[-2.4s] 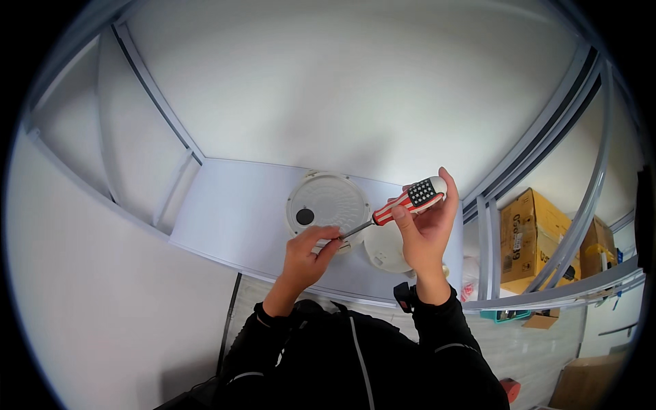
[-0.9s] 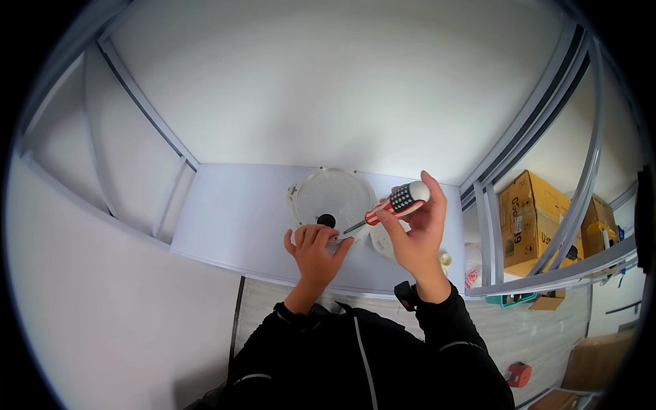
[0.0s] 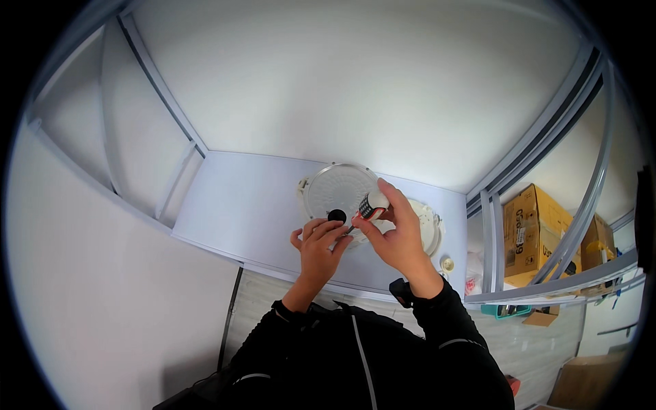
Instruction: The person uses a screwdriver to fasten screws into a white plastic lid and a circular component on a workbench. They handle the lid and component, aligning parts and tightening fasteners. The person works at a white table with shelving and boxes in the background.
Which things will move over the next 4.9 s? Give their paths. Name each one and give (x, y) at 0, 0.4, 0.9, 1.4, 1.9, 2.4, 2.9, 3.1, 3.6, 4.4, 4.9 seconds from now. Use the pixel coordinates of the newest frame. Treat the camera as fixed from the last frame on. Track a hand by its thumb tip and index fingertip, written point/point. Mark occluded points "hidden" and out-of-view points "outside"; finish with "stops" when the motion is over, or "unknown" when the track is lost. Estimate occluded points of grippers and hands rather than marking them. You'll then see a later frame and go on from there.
stars-and-stripes screwdriver: (369, 209) (357, 209) (351, 206) (351, 211) (350, 209) (345, 204) (354, 207) (343, 208) (355, 206) (404, 220) (407, 222)
left hand: (348, 239)/(345, 229) (348, 238)/(344, 230) (347, 238)/(342, 230) (347, 238)/(342, 231) (348, 239)/(344, 231) (349, 240)/(345, 232) (348, 242)/(346, 235) (347, 242)/(346, 235) (348, 241)/(347, 234) (322, 210)/(319, 205) (328, 214)/(327, 206)
right hand: (358, 221)/(376, 181) (350, 222)/(366, 177) (347, 222)/(351, 180) (347, 219)/(350, 187) (344, 219)/(347, 186) (341, 216)/(344, 183) (340, 217)/(348, 178) (333, 225)/(339, 180) (337, 220)/(354, 174) (389, 211)/(433, 194) (396, 210)/(442, 200)

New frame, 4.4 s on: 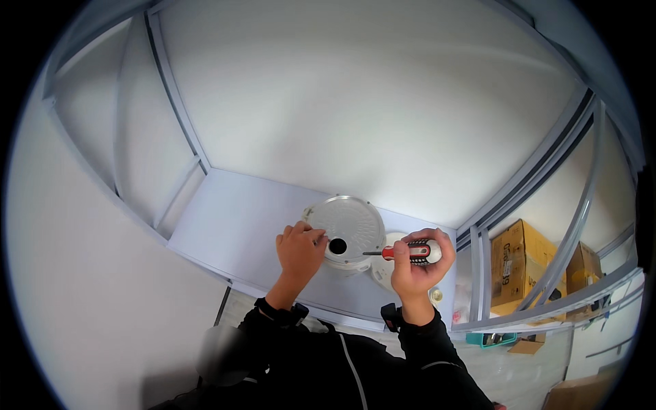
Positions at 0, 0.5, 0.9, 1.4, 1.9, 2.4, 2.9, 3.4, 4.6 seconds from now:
stars-and-stripes screwdriver: (408, 252) (411, 254) (404, 255) (390, 250) (399, 250) (414, 256) (422, 254) (417, 247) (405, 236)
left hand: (324, 239)/(322, 234) (330, 243)/(329, 236) (333, 239)/(333, 238) (340, 251)/(341, 248) (336, 240)/(340, 241) (345, 249)/(350, 246) (348, 255)/(354, 251) (344, 261)/(347, 256) (332, 267)/(326, 240)
right hand: (394, 244)/(435, 230) (401, 243)/(443, 235) (396, 244)/(442, 237) (380, 248)/(437, 235) (393, 245)/(445, 239) (409, 249)/(457, 242) (420, 253)/(460, 233) (413, 249)/(453, 219) (402, 239)/(437, 208)

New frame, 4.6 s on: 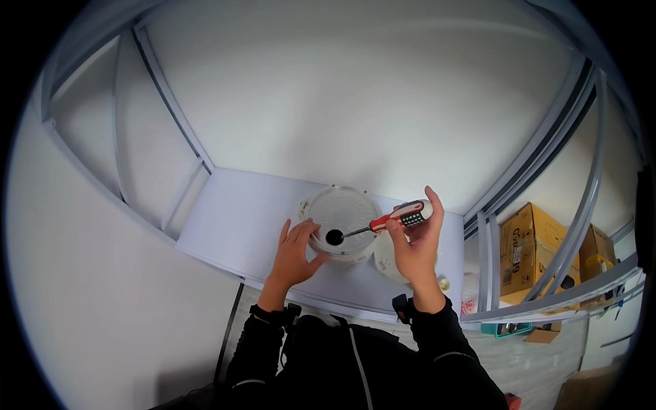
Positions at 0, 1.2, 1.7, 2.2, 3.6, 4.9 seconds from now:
stars-and-stripes screwdriver: (392, 218) (374, 226) (359, 230) (340, 229) (324, 224) (310, 218)
left hand: (326, 255)/(318, 228) (342, 258)/(334, 237) (342, 259)/(336, 242) (338, 256)/(331, 244) (334, 256)/(327, 243) (316, 252)/(314, 241)
right hand: (389, 221)/(425, 188) (367, 234)/(393, 193) (351, 239)/(371, 197) (327, 238)/(346, 196) (321, 238)/(324, 199) (303, 232)/(312, 192)

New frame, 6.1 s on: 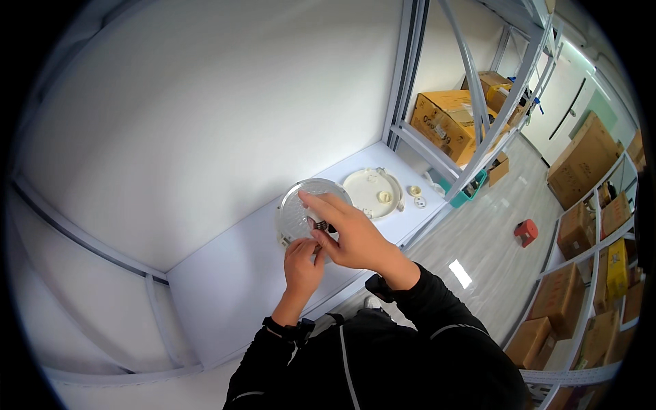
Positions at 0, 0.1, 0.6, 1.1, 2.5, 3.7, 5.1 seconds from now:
stars-and-stripes screwdriver: (322, 224) (323, 221) (321, 218) (377, 194) (406, 195) (382, 203) hidden
white cylindrical appliance with round metal top: (311, 212) (308, 212) (307, 211) (309, 215) (300, 221) stops
white plastic lid with handle: (371, 193) (371, 193) (371, 193) (371, 193) (367, 196) (339, 199) (352, 253)
left hand: (322, 250)/(320, 245) (322, 248)/(319, 243) (323, 246)/(319, 240) (309, 249)/(305, 240) (378, 230)/(375, 227) (362, 212)/(340, 211) (345, 268)/(315, 247)
right hand: (308, 236)/(301, 194) (316, 233)/(306, 193) (308, 228)/(314, 183) (363, 202)/(385, 164) (402, 200)/(401, 190) (381, 207)/(382, 204) (386, 251)/(383, 247)

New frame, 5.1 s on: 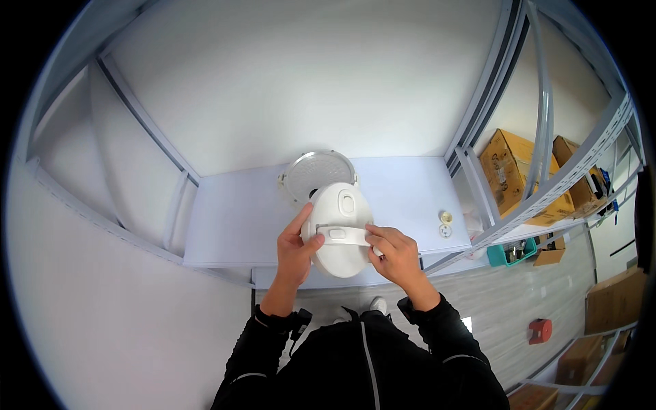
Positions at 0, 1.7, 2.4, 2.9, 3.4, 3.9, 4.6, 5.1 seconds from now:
stars-and-stripes screwdriver: hidden (412, 273) (398, 282) (397, 286) (431, 298) (438, 270) (482, 222) (490, 221)
white plastic lid with handle: (340, 230) (345, 251) (351, 255) (354, 253) (388, 250) (389, 232) (385, 219) (395, 214)
left hand: (323, 236)/(310, 206) (298, 255)/(295, 226) (347, 280)/(317, 239) (352, 275)/(325, 238) (370, 259)/(370, 253) (382, 255)/(379, 243) (381, 237)/(359, 227) (435, 237)/(433, 226)
right hand: (373, 246)/(368, 238) (382, 280)/(390, 254) (376, 285)/(386, 268) (379, 282)/(387, 274) (387, 286)/(381, 279) (433, 272)/(437, 250) (474, 221)/(477, 207) (481, 221)/(483, 207)

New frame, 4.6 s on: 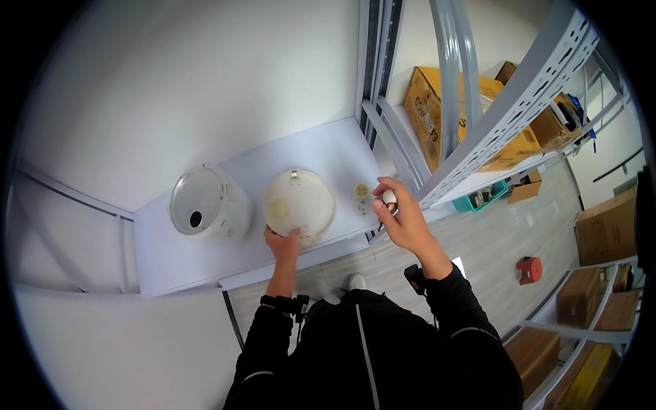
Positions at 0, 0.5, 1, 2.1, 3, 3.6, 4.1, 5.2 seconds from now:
stars-and-stripes screwdriver: (390, 202) (401, 198) (410, 206) (411, 205) (412, 189) (373, 192) (332, 198) (304, 204)
left hand: (295, 229)/(271, 222) (349, 219)/(345, 207) (356, 211)/(353, 208) (361, 206)/(360, 205) (352, 199)/(351, 194) (325, 217)/(324, 210) (295, 223)/(296, 214) (287, 225)/(290, 210)
right hand: (375, 204)/(379, 182) (387, 201)/(389, 181) (395, 212)/(397, 192) (397, 209)/(399, 195) (415, 195)/(421, 168) (390, 193)/(396, 166) (343, 196)/(353, 171) (298, 209)/(319, 176)

